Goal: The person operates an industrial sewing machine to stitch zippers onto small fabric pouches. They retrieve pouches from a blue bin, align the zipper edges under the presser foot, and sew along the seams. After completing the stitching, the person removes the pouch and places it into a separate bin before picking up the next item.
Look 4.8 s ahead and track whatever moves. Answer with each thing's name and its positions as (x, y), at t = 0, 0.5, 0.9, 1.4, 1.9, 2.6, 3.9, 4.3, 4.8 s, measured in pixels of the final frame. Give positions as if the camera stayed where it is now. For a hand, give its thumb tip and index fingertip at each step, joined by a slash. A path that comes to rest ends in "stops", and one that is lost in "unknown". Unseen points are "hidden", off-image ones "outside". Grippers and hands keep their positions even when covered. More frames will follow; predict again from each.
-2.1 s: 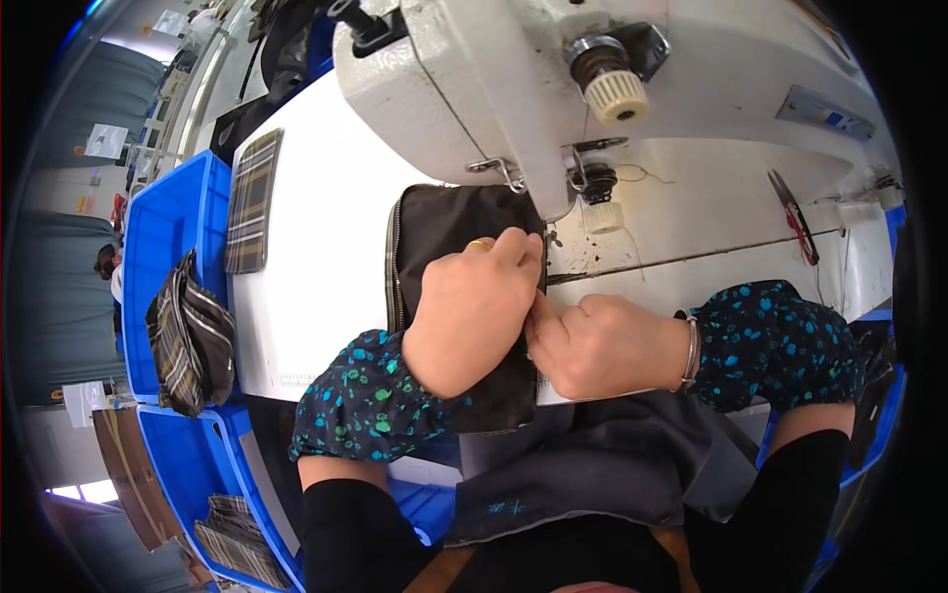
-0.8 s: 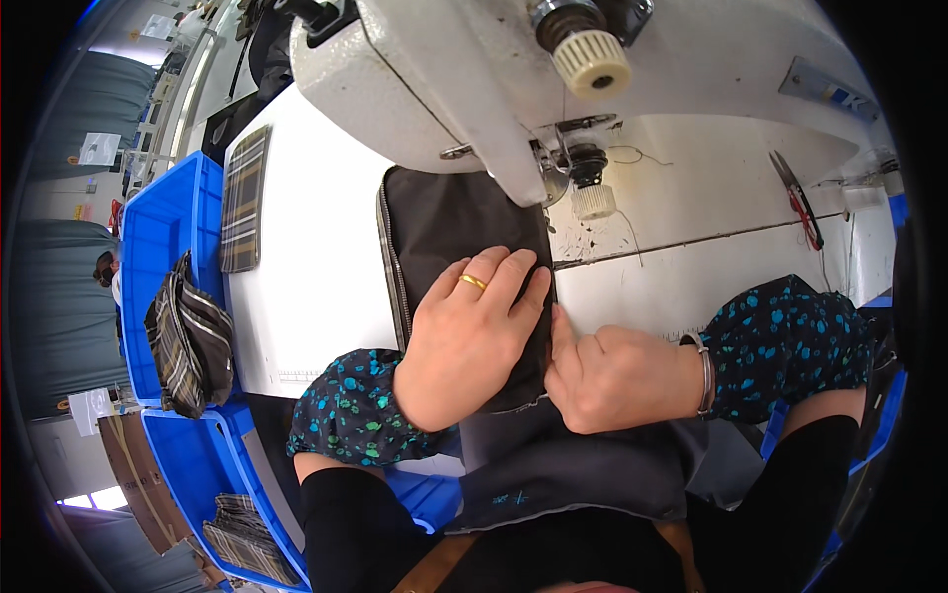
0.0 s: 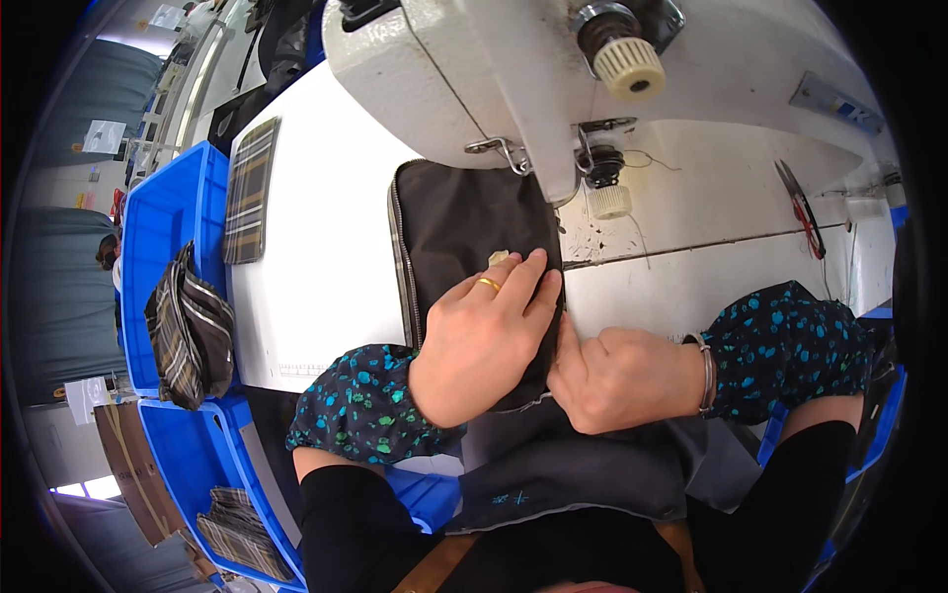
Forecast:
dark zippered fabric pouch: (477, 273) (467, 216) (468, 207) (467, 212) (472, 221) (458, 174) (413, 162) (411, 206) (770, 350)
left hand: (531, 314)/(551, 272) (518, 240)/(541, 207) (522, 288)/(525, 234) (494, 292)/(525, 265) (517, 317)/(539, 294) (512, 257)/(533, 231) (489, 200)/(522, 177) (483, 271)/(504, 232) (476, 344)/(482, 331)
right hand: (578, 373)/(579, 346) (571, 291)/(572, 268) (562, 287)/(540, 271) (576, 300)/(569, 292) (576, 327)/(575, 310) (583, 229)/(570, 208) (583, 226)/(580, 221) (545, 254)/(542, 231) (801, 415)/(804, 406)

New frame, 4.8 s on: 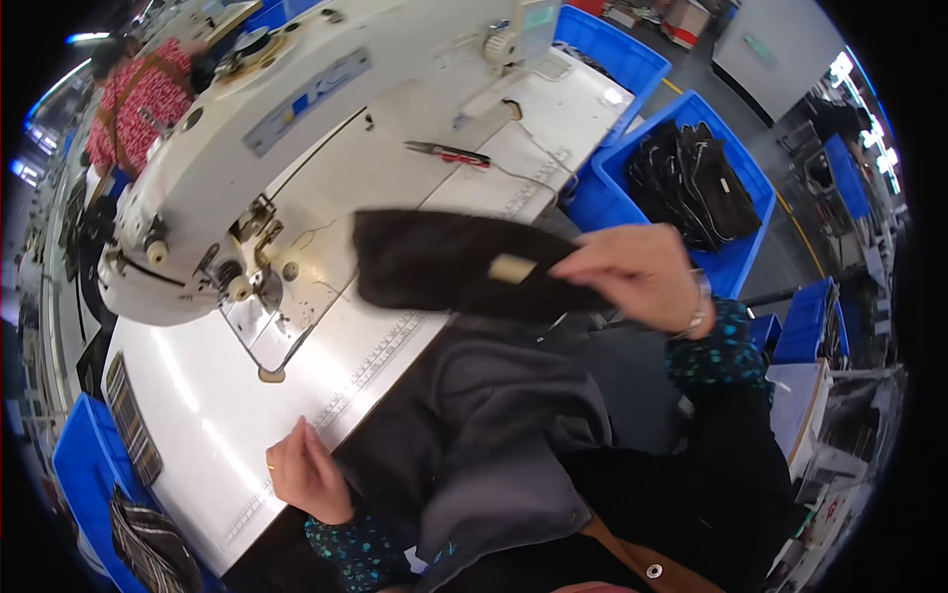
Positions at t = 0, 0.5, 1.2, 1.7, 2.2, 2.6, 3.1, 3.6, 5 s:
dark zippered fabric pouch: (481, 267) (696, 218) hidden hidden hidden hidden hidden hidden hidden
flat plaid fabric panel: (132, 420) (132, 420) (132, 420) (136, 408) (233, 424) (265, 394) (252, 376) stops
dark zippered pouch with plaid side: (153, 546) (153, 546) (153, 546) (153, 546) (153, 546) (153, 546) (146, 544) (147, 545) (379, 517)
left hand: (302, 429)/(298, 418) (295, 413)/(289, 405) (313, 412)/(299, 398) (162, 438)/(161, 445) (243, 396)/(255, 386) (158, 480)/(150, 481) (156, 535)/(166, 551) (155, 572)/(154, 569) (376, 533)/(386, 530)
right hand: (577, 274)/(561, 267) (722, 225)/(715, 206) (446, 255)/(435, 253) (380, 360)/(378, 357) (351, 414)/(327, 413) (343, 384)/(318, 359) (337, 366)/(307, 348) (337, 371)/(305, 351) (385, 524)/(378, 507)

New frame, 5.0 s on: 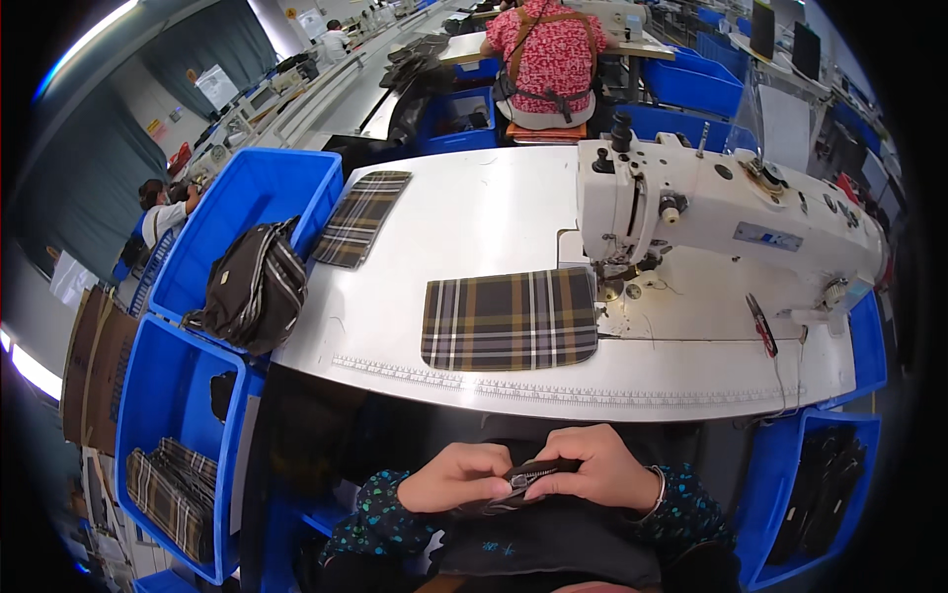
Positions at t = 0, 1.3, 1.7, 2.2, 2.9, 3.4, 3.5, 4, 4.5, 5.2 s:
flat plaid fabric panel: (510, 319) (510, 319) (510, 319) (510, 319) (514, 382) (517, 388) (518, 388) (510, 401) stops
dark zippered pouch with plaid side: (530, 483) (511, 365) (512, 322) (520, 329) (515, 322) (515, 325) (513, 323) (512, 336) stops
left hand: (507, 491)/(504, 495) (370, 423)/(369, 398) (503, 286)/(500, 276) (564, 313)/(545, 307) (576, 304)/(569, 282) (574, 302)/(565, 282) stops
right hand: (530, 491)/(533, 477) (632, 389)/(641, 387) (591, 354)/(585, 343) (588, 375)/(589, 366) (600, 378)/(609, 374) (603, 346)/(598, 330) (604, 349)/(597, 332) (598, 372)/(596, 354) (598, 368)/(592, 348) (598, 366)/(593, 345)

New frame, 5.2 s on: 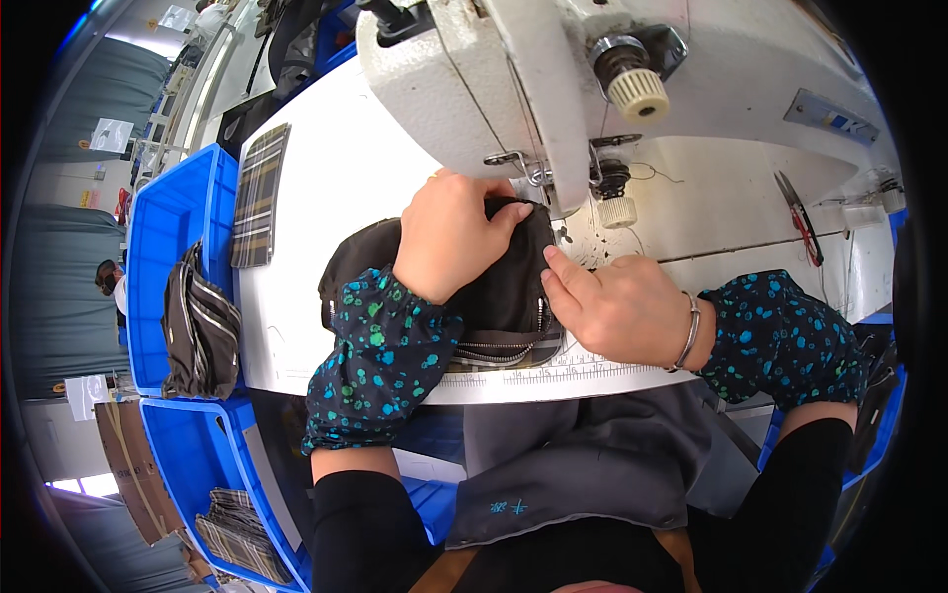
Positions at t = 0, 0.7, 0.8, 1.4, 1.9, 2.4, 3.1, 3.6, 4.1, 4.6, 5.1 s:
flat plaid fabric panel: (489, 357) (500, 332) (504, 328) (498, 307) (486, 307) (490, 312) (485, 310) (384, 308) (401, 312) (397, 315) (393, 283)
dark zippered pouch with plaid side: (452, 285) (450, 262) (451, 259) (440, 243) (445, 245) (436, 244) (446, 244) (436, 237) (435, 240) (435, 240) (420, 207)
left hand: (520, 208)/(502, 199) (533, 183)/(511, 166) (533, 179)/(514, 164) (529, 253)/(531, 219) (469, 191)/(462, 177) (523, 254)/(523, 231) (470, 197)/(462, 174) (524, 260)/(523, 229) (534, 277)/(555, 254) (532, 289)/(557, 251) (536, 221)/(551, 198)
right hand: (574, 305)/(560, 277) (577, 276)/(574, 255) (577, 276)/(572, 256) (571, 243)/(597, 231) (572, 246)/(591, 235) (581, 246)/(577, 240) (574, 247)/(580, 239) (582, 308)/(568, 277) (583, 322)/(578, 296) (584, 322)/(583, 298) (577, 278)/(564, 244)

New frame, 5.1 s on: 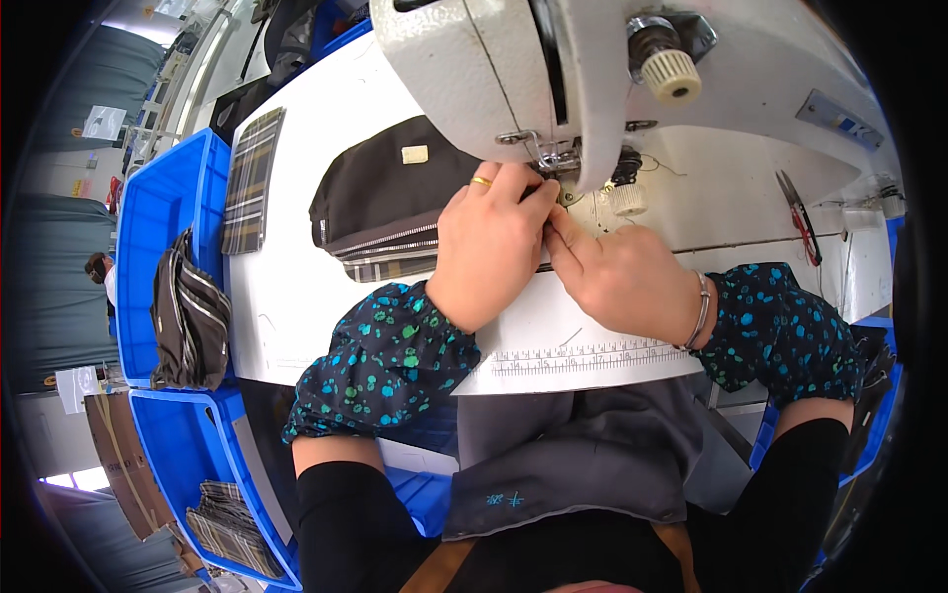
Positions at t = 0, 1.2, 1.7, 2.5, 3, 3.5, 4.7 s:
flat plaid fabric panel: (394, 267) (380, 270) (412, 292) (462, 326) (527, 347) (538, 281) (546, 341)
dark zippered pouch with plaid side: (419, 193) (424, 212) (414, 229) (427, 245) (470, 300) stops
left hand: (537, 210)/(553, 187) (516, 244)/(548, 218) (531, 222)/(543, 196) (520, 234)/(528, 208) (535, 238)/(535, 197) (510, 249)/(494, 233) (525, 260)/(549, 237)
right hand: (577, 269)/(565, 234) (575, 287)/(565, 260) (575, 250)/(563, 230) (573, 260)/(548, 247) (580, 248)/(575, 242) (573, 244)/(563, 231) (579, 333)/(585, 318)

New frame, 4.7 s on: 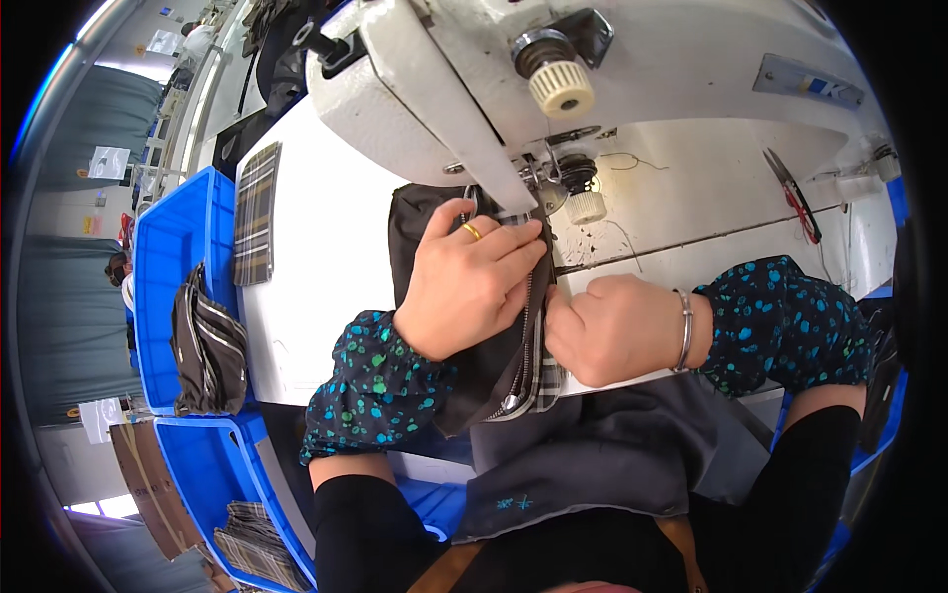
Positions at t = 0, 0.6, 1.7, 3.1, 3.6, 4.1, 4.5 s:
flat plaid fabric panel: (542, 348) (519, 296) (525, 275) (497, 214) (498, 217) (499, 211) hidden
dark zippered pouch with plaid side: (467, 311) (461, 287) (447, 244) (428, 218) (430, 229) (430, 225) (407, 183)
left hand: (515, 271)/(536, 246) (526, 297)/(543, 275) (506, 225)/(504, 189) (504, 289)/(536, 245) (524, 299)/(549, 271) (525, 291)/(549, 263) (509, 232)/(528, 212)
right hand: (575, 338)/(580, 323) (576, 350)/(567, 318) (552, 238)/(534, 205) (570, 283)/(578, 277) (577, 317)/(572, 294) (576, 316)/(575, 301) (566, 269)/(539, 228)

